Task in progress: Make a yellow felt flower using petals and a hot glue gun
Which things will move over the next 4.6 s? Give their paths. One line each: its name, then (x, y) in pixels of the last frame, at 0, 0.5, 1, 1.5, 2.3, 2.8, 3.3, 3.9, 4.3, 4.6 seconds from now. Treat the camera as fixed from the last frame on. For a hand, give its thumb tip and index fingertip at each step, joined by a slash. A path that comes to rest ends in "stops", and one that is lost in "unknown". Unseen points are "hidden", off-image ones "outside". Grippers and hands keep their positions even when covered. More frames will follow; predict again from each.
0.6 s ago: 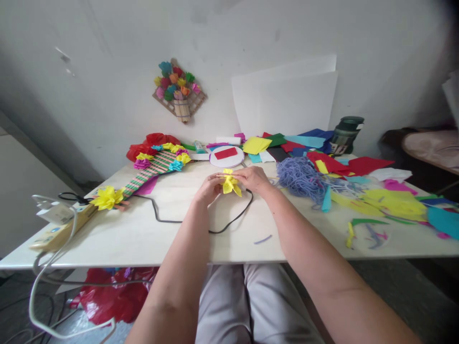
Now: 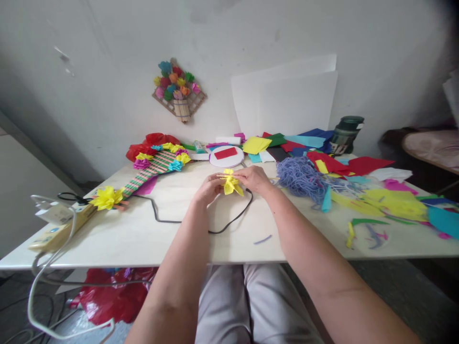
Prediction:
yellow felt flower: (232, 183) (231, 183) (231, 183) (227, 180) (217, 172) (211, 171) (219, 175) (222, 177) stops
hot glue gun: hidden hidden hidden hidden (233, 180) (249, 165) stops
thin wooden stick: hidden hidden hidden (240, 170) (235, 154) (226, 154) (233, 164) hidden hidden hidden
left hand: (227, 181)/(228, 178) (227, 180)/(227, 178) (226, 179)/(227, 178) (222, 171)/(223, 175) (210, 165)/(212, 169) (206, 165)/(208, 169) (214, 168)/(215, 172) stops
right hand: (235, 176)/(232, 176) (235, 177)/(231, 174) (236, 177)/(231, 175) (238, 171)/(236, 169) (239, 186)/(237, 179) (250, 175)/(249, 173) (242, 175)/(246, 178) (242, 176)/(248, 180) (242, 176)/(246, 179) (242, 176)/(245, 178)

